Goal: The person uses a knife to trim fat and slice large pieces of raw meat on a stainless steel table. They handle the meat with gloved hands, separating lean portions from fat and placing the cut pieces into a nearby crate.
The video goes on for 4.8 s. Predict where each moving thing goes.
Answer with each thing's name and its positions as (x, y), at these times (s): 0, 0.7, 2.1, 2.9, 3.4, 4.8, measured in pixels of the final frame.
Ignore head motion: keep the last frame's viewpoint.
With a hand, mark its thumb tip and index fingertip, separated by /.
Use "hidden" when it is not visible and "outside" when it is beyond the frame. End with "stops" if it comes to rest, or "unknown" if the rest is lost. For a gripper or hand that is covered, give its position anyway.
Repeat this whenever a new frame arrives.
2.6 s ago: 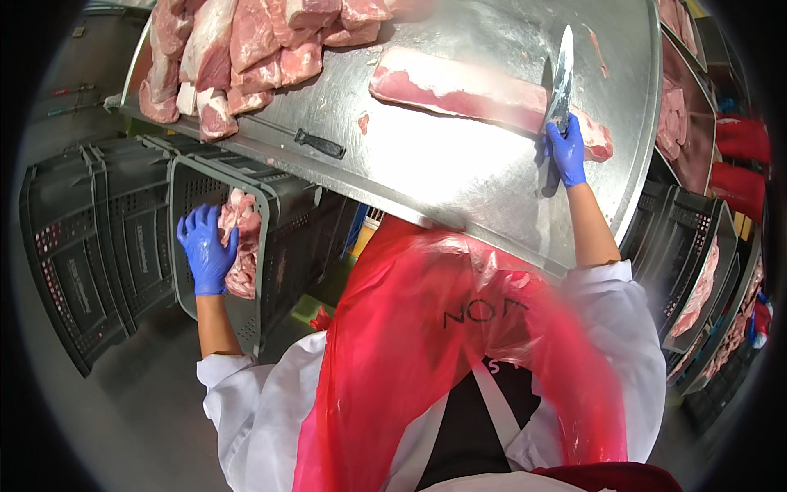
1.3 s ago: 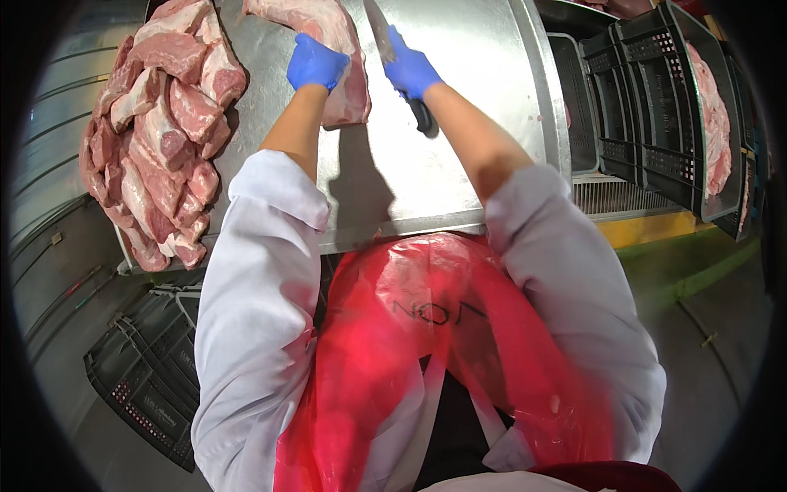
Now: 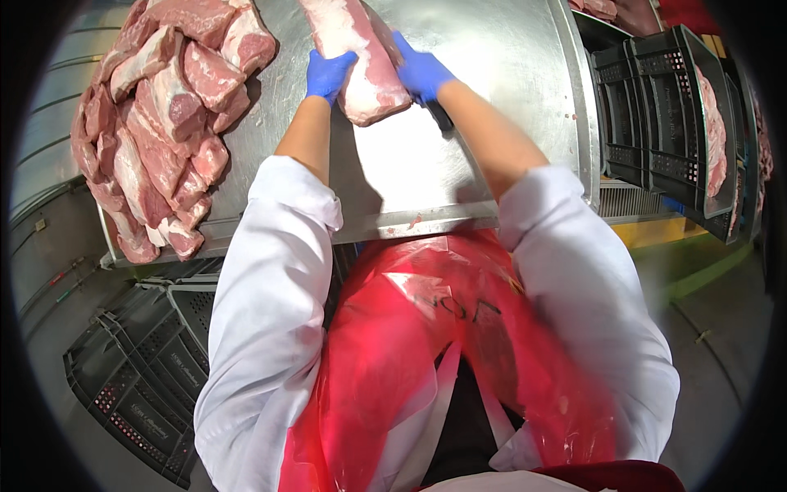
large black-handled knife: (403, 64) (432, 85) (399, 83) (544, 155) (380, 82) (556, 166)
long pork loin: (357, 52) (345, 84) (345, 70) (339, 67) stops
thin meat trimming: hidden (403, 128) (403, 128) (446, 123) (419, 172) hidden
left hand: (351, 54)/(338, 48) (341, 32)/(334, 43) (339, 44)/(304, 36) (436, 137)/(424, 125) (389, 159)/(386, 157) (324, 230)/(323, 234)
right hand: (409, 74)/(403, 37) (439, 104)/(442, 63) (404, 96)/(406, 56) (550, 176)/(552, 130) (378, 97)/(379, 57) (569, 193)/(567, 148)

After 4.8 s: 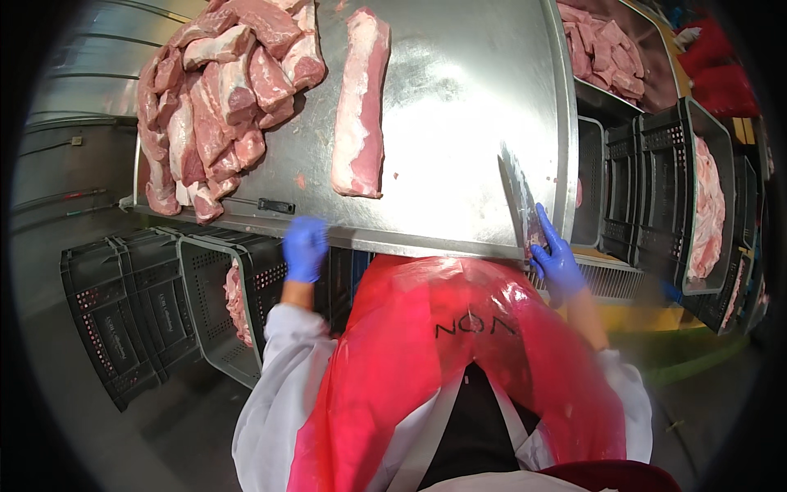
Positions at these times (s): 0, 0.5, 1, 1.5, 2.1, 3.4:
large black-handled knife: (526, 221) (534, 201) (571, 243) (571, 193) (547, 148) (490, 136)
long pork loin: (362, 105) (362, 105) (417, 94) (460, 123) (467, 130) (456, 128)
left hand: (319, 229)/(317, 232) (338, 101)/(319, 89) (435, 109)/(431, 68) (519, 136)/(514, 117) (509, 119)/(502, 115) (532, 93)/(526, 97)
right hand: (534, 248)/(541, 207) (541, 223)/(548, 183) (563, 267)/(583, 237) (569, 196)/(591, 174) (536, 158)/(560, 132) (489, 152)/(498, 122)

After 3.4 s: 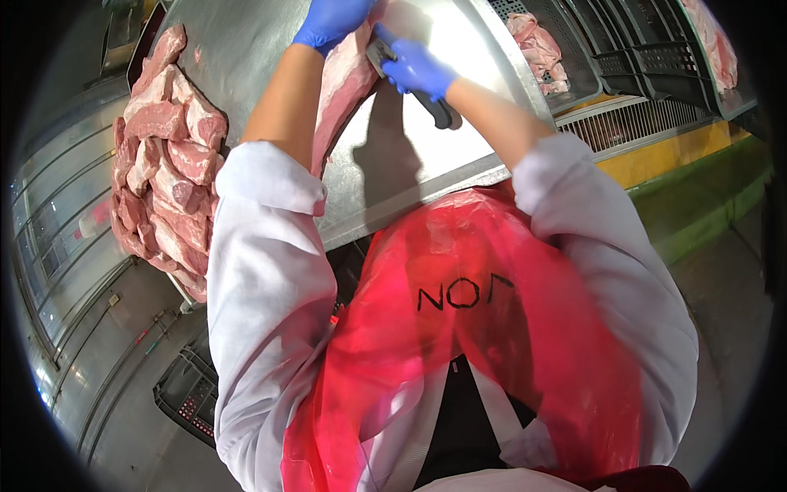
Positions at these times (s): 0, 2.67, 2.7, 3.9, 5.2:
large black-handled knife: (384, 59) (308, 167) (316, 183) (273, 179) (401, 187)
long pork loin: (344, 80) (322, 111) stops
wide strip of pork fat: hidden (264, 161) (260, 165) (211, 237) (356, 144)
left hand: outside (113, 182)/(125, 174) (114, 189)/(126, 181) (131, 293)/(132, 276) (319, 216)/(309, 211)
right hand: (394, 75)/(383, 39) (305, 175)/(299, 141) (315, 187)/(305, 154) (292, 197)/(271, 171) (435, 190)/(391, 169)

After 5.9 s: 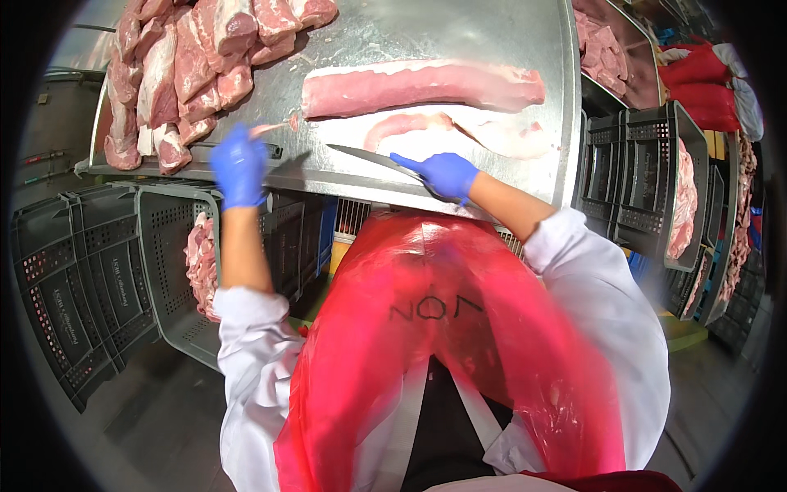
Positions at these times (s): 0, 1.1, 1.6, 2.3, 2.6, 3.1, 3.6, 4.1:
large black-handled knife: (396, 166) (633, 105) (559, 113) (513, 134) (497, 181) (529, 84) (503, 72) (488, 127)
long pork loin: (424, 87) (424, 87) (434, 82) (427, 87) (443, 102) (469, 104) (465, 102) (461, 100)
wide strip of pork fat: (457, 127) (598, 149) hidden hidden hidden hidden hidden hidden
left hand: (251, 138)/(247, 137) (214, 149)/(202, 133) (377, 109)/(375, 64) (388, 121)/(393, 81) (408, 134)/(399, 109) (494, 68)/(485, 75) (499, 57)/(485, 60) (498, 45)/(485, 47)
right hand: (433, 172)/(394, 154) (631, 130)/(637, 88) (566, 114)/(575, 85) (510, 135)/(529, 115) (504, 193)/(516, 158) (530, 81)/(548, 64) (498, 90)/(506, 67) (489, 121)/(493, 92)

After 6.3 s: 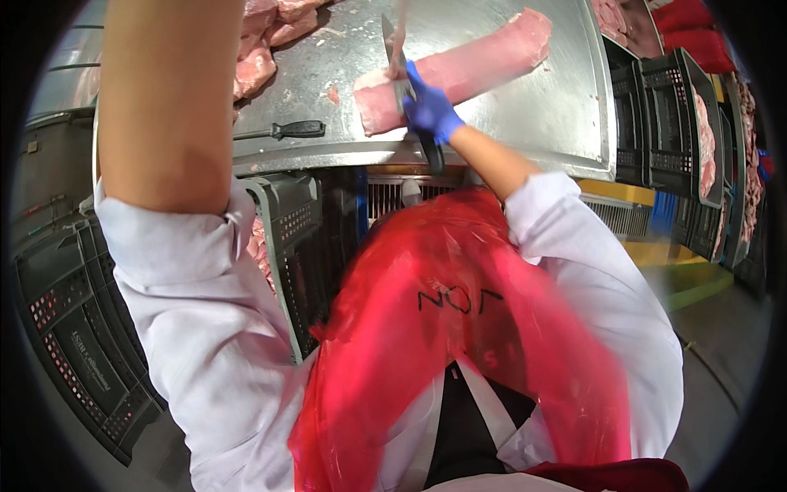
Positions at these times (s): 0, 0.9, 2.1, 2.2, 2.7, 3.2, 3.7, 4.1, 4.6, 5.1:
large black-handled knife: (405, 92) (407, 131) (468, 24) (450, 50) (452, 75) (449, 131) (495, 130) (560, 125) (592, 78) (524, 21)
long pork loin: (457, 74) (457, 74) (457, 74) (457, 74) (457, 74) (457, 74) (457, 74) (459, 26) (526, 70) (526, 70)
small white fat piece: hidden hidden hidden hidden (442, 87) (422, 98) (213, 251) hidden hidden hidden
right hand: (409, 110)/(412, 70) (417, 139)/(409, 100) (462, 22)/outside (457, 52)/(447, 22) (463, 94)/(453, 63) (465, 143)/(453, 105) (507, 151)/(501, 107) (560, 131)/(567, 91) (591, 95)/(599, 65) (521, 25)/outside

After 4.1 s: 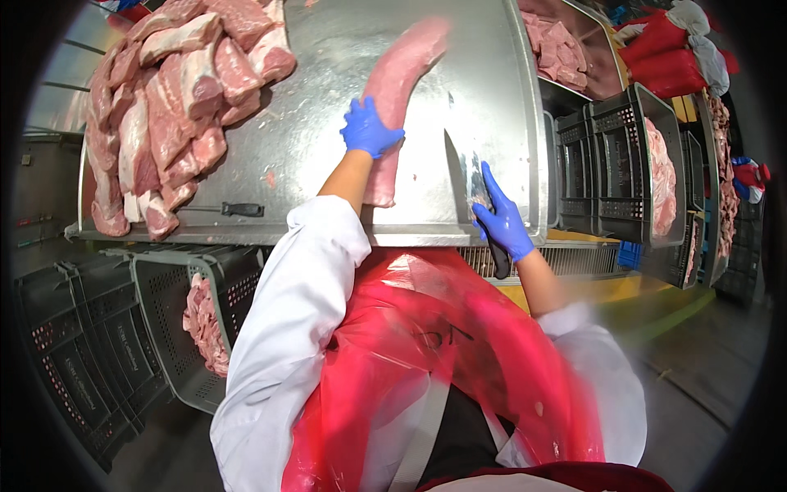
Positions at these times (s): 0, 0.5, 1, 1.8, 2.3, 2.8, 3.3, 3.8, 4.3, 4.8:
large black-handled knife: (478, 203) (522, 147) (455, 92) (469, 126) (440, 74) (435, 146) (466, 117) (423, 160) (484, 197) (543, 205)
long pork loin: (389, 105) (459, 141) (459, 141) (459, 141) (455, 147) (391, 134) (413, 129) (467, 123) (467, 123) (464, 116)
cut half of pork loin: hidden hidden hidden hidden hidden hidden hidden (371, 156) (380, 78) hidden
small sinew trimming: hidden hidden hidden (407, 79) (134, 239) hidden hidden hidden hidden hidden
left hand: (403, 135)/(369, 97) (411, 105)/(397, 103) (412, 87)/(415, 95) (405, 63)/(408, 67) (136, 241)/(138, 236) (282, 158)/(265, 127) (371, 141)/(366, 120) (383, 165)/(381, 156) (388, 57)/(380, 38) (461, 144)/(448, 103)
right hand: (478, 209)/(489, 167) (519, 166)/(533, 131) (452, 97)/(451, 64) (480, 134)/(455, 108) (435, 73)/(440, 55) (422, 157)/(429, 149) (457, 120)/(464, 114) (436, 182)/(436, 177) (487, 214)/(489, 207) (527, 230)/(529, 222)

